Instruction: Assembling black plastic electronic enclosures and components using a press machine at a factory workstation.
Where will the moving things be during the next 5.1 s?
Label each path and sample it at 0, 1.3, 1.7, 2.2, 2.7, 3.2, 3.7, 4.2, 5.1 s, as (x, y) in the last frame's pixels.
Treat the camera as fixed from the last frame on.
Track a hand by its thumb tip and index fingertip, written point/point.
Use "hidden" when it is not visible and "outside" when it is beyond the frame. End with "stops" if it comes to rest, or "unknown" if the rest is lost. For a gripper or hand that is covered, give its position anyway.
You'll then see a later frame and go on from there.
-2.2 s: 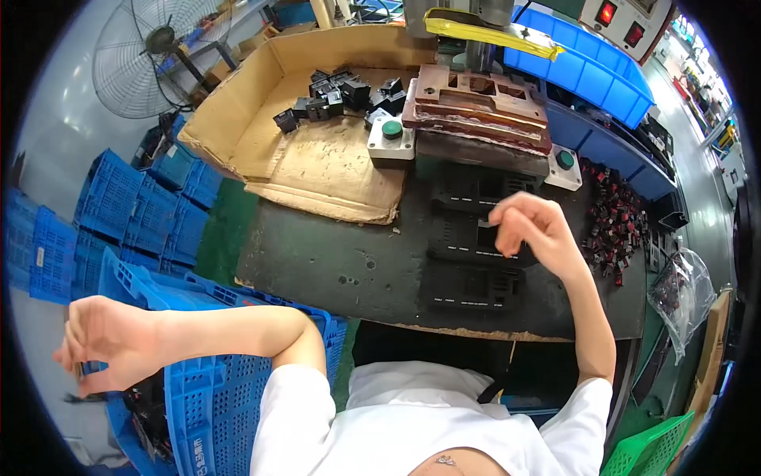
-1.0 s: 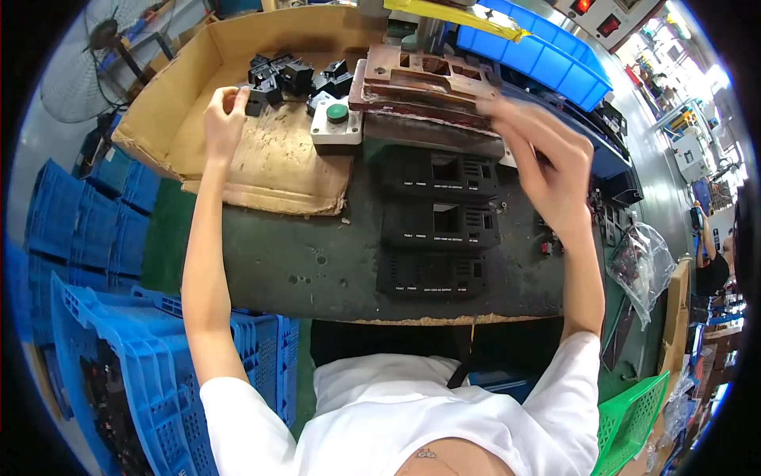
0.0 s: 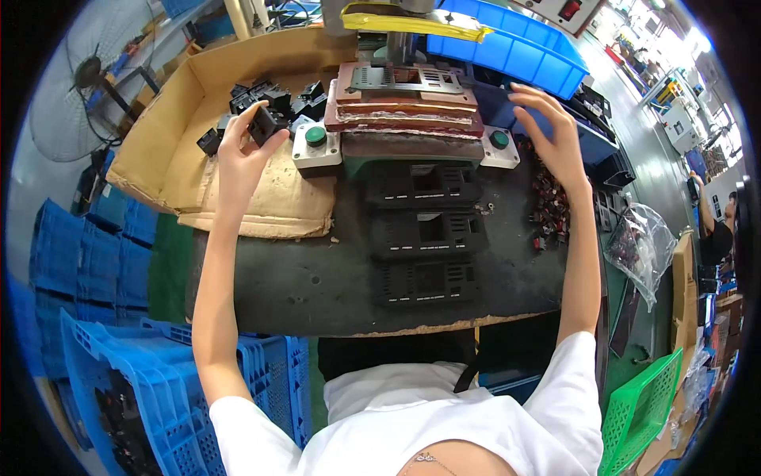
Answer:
black square power socket: (264, 124) (404, 74) stops
red rocker switch: hidden hidden hidden hidden (564, 126) (492, 80) (456, 69) (453, 74) (452, 76)
left hand: (282, 134)/(265, 105) (390, 81)/(392, 66) (297, 128)/(304, 115) (302, 153)/(322, 137) (303, 157)/(324, 140) (307, 159)/(327, 142) (310, 160)/(332, 140) stops
right hand: (520, 111)/(516, 96) (546, 145)/(544, 139) (540, 149)/(538, 142) (545, 153)/(547, 143) (573, 125)/(554, 121) (498, 86)/(490, 76) (455, 73)/(455, 63) (455, 75)/(459, 69) (505, 91)/(521, 123)

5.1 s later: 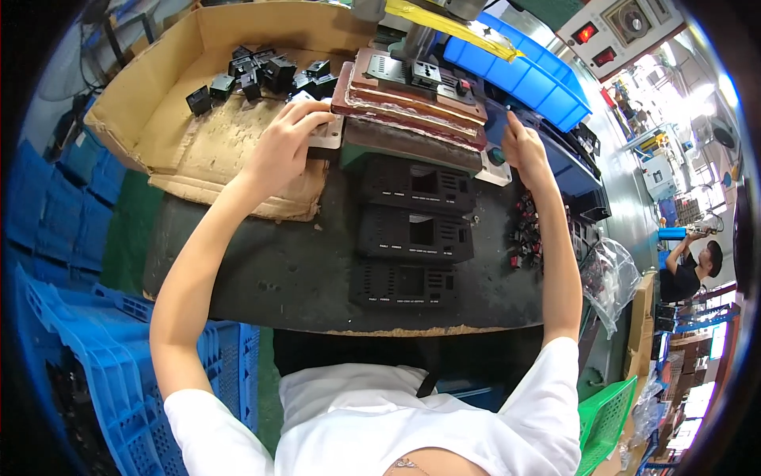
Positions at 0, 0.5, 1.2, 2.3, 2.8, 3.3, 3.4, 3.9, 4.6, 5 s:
black plastic faceplate panel: (421, 79) (421, 79) hidden (423, 54) (391, 151) (395, 177) (396, 178) (375, 179) (372, 163) (311, 100)
black square power socket: (424, 74) (424, 74) hidden (433, 55) (394, 139) (387, 163) (388, 165) (373, 171) (370, 158) (308, 96)
red rocker switch: (463, 87) (463, 87) hidden hidden (458, 158) (457, 174) (457, 177) (429, 188) (419, 195) (388, 126)
left hand: (302, 134)/(329, 117) (306, 121)/(317, 110) (302, 115)/(314, 107) (324, 123)/(332, 111) (348, 161)/(345, 148) (329, 170)/(348, 153) (329, 173)/(348, 155) (331, 141)/(335, 149) (377, 184)/(388, 208) (324, 135)/(346, 139)
right hand: (508, 112)/(517, 144) (492, 109)/(491, 137) (488, 110)/(489, 135) (425, 81)/(435, 54) (447, 173)/(478, 142) (453, 189)/(469, 177) (453, 191)/(470, 180) (445, 177)/(449, 207) (433, 192)/(425, 201) (474, 182)/(449, 229)

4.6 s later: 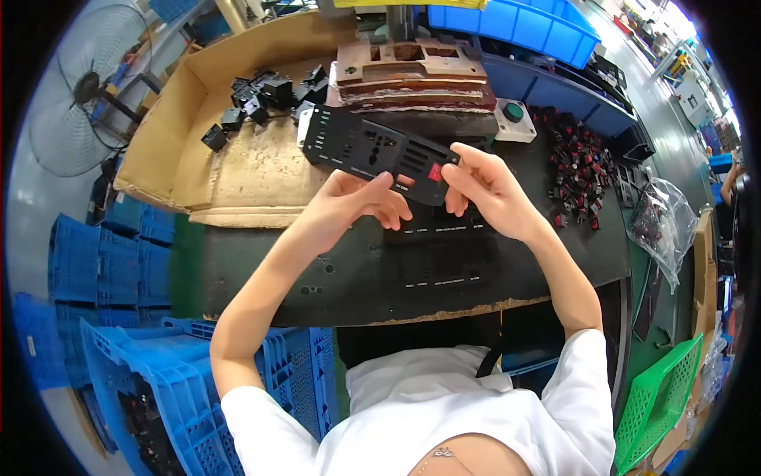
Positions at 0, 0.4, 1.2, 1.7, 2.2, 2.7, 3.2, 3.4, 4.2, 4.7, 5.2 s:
black plastic faceplate panel: (379, 154) (293, 115) hidden hidden hidden hidden hidden hidden hidden hidden hidden
black plastic faceplate panel: (439, 264) (439, 264) (439, 264) (435, 267) (446, 273) (406, 56) (405, 54) (401, 59) (411, 54) stops
black square power socket: (376, 149) (289, 113) hidden hidden hidden hidden hidden hidden hidden hidden hidden
black square power socket: (214, 138) (214, 138) (214, 138) (241, 107) (250, 99) (243, 136) (249, 130) (260, 131) (279, 102) (379, 45) (402, 44)
red rocker switch: (436, 173) (375, 116) hidden hidden hidden hidden hidden hidden hidden hidden hidden
left hand: (387, 173)/(407, 193) (313, 144)/(338, 141) (164, 127)/(162, 114) (244, 126)/(247, 114) (260, 133)/(252, 118) (251, 144)/(238, 127) (259, 140)/(247, 118) (268, 144)/(256, 119) (288, 119)/(276, 85) (381, 62)/(373, 27) (408, 51)/(408, 24)
right hand: (446, 168)/(442, 178) (483, 147)/(473, 202) (453, 295)/(465, 271) (465, 282)/(470, 265) (468, 247)/(467, 244) (449, 72)/(434, 56) (416, 66)/(415, 58) (414, 72)/(412, 62) (557, 88)/(546, 87) (551, 149)/(550, 143) (555, 165)/(555, 151)

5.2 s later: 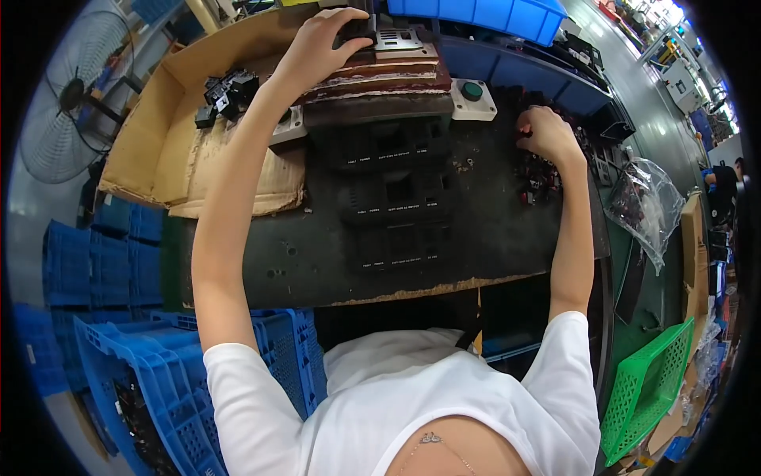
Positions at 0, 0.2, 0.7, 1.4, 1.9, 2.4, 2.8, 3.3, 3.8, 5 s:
red rocker switch: hidden (512, 109) (503, 74) (450, 49) (410, 32) (411, 32) (409, 34) (409, 34) (409, 34) hidden
left hand: (363, 39)/(362, 13) (364, 37)/(364, 15) (362, 45)/(366, 28) (298, 131)/(292, 104) (299, 137)/(291, 109) (296, 138)/(292, 109) (296, 135)/(286, 96) (301, 134)/(283, 97) (303, 133)/(283, 102) (244, 105)/(228, 91)
right hand: (525, 143)/(524, 129) (512, 122)/(513, 109) (519, 79)/(502, 59) (457, 61)/(453, 42) (420, 35)/(422, 28) (424, 33)/(424, 24) (494, 66)/(480, 56) (489, 81)/(476, 61) (484, 82)/(474, 64) (385, 43)/(381, 24)

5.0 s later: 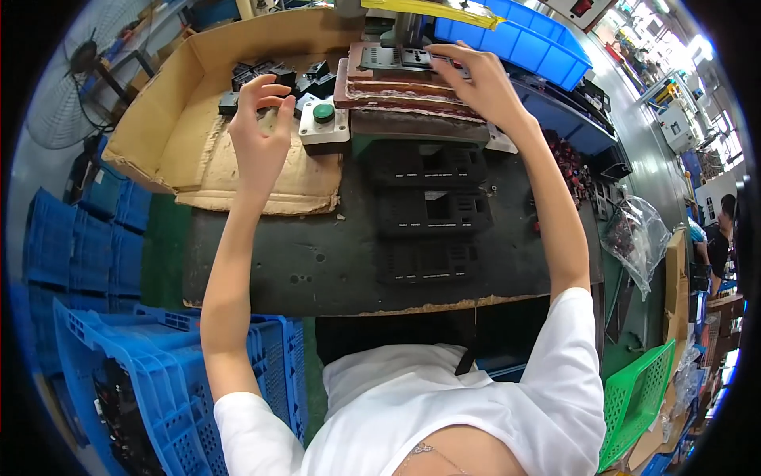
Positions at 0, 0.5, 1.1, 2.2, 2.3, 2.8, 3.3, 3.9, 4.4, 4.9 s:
black plastic faceplate panel: (410, 58) (410, 49) (412, 149) (407, 163) (407, 158) (415, 151) (409, 149) (395, 150) (134, 168) hidden
black square power socket: (414, 56) (420, 51) (416, 133) (411, 149) (408, 142) (417, 148) (416, 143) (399, 146) (128, 164) hidden
red rocker switch: hidden hidden (471, 141) (467, 153) (466, 153) (469, 155) (466, 155) (457, 162) (212, 108) hidden
left hand: (290, 98)/(276, 79) (312, 102)/(304, 85) (371, 164)/(372, 157) (359, 166)/(370, 150) (362, 165)/(370, 153) (368, 160)/(377, 173) (355, 157)/(385, 163) (380, 163)/(387, 170) (114, 268)/(113, 237) (144, 159)/(145, 137)
right hand: (437, 67)/(435, 48) (418, 73)/(416, 40) (462, 156)/(475, 120) (464, 169)/(471, 139) (469, 160)/(473, 134) (481, 136)/(469, 146) (467, 139)/(462, 158) (475, 145)/(459, 149) (456, 176)/(430, 194) (443, 279)/(455, 253)

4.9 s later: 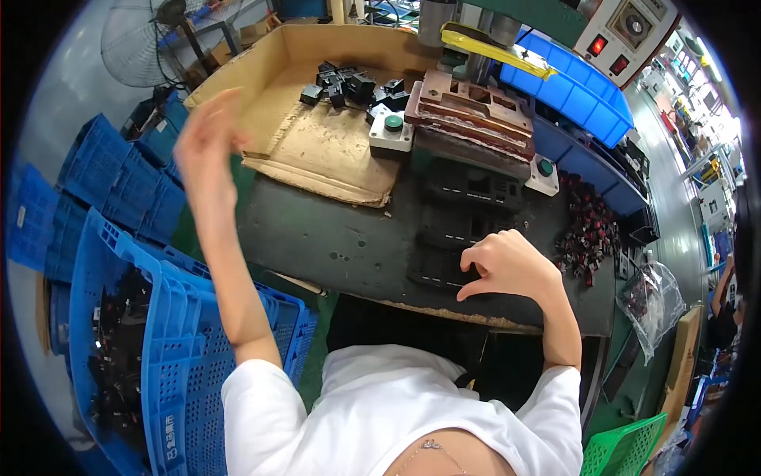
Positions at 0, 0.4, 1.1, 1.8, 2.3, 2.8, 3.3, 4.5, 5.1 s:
black plastic faceplate panel: (449, 269) (455, 271) (476, 140) (476, 94) stops
black square power socket: hidden (332, 99) (337, 93) (351, 93) (358, 95) (368, 97) (410, 114) (459, 80) (462, 80)
left hand: (229, 115)/(234, 98) (341, 110)/(335, 82) (321, 94)/(328, 84) (339, 89)/(354, 89) (331, 86)/(368, 88) (334, 89)/(373, 83) (407, 128)/(407, 92) (453, 82)/(465, 66) (446, 78)/(462, 61)
right hand: (461, 293)/(477, 273) (460, 297)/(472, 279) (512, 167)/(503, 150) (488, 108)/(489, 101) (467, 248)/(483, 232) (462, 251)/(471, 235) (529, 185)/(531, 189) (554, 205)/(556, 192) (553, 202)/(555, 193)

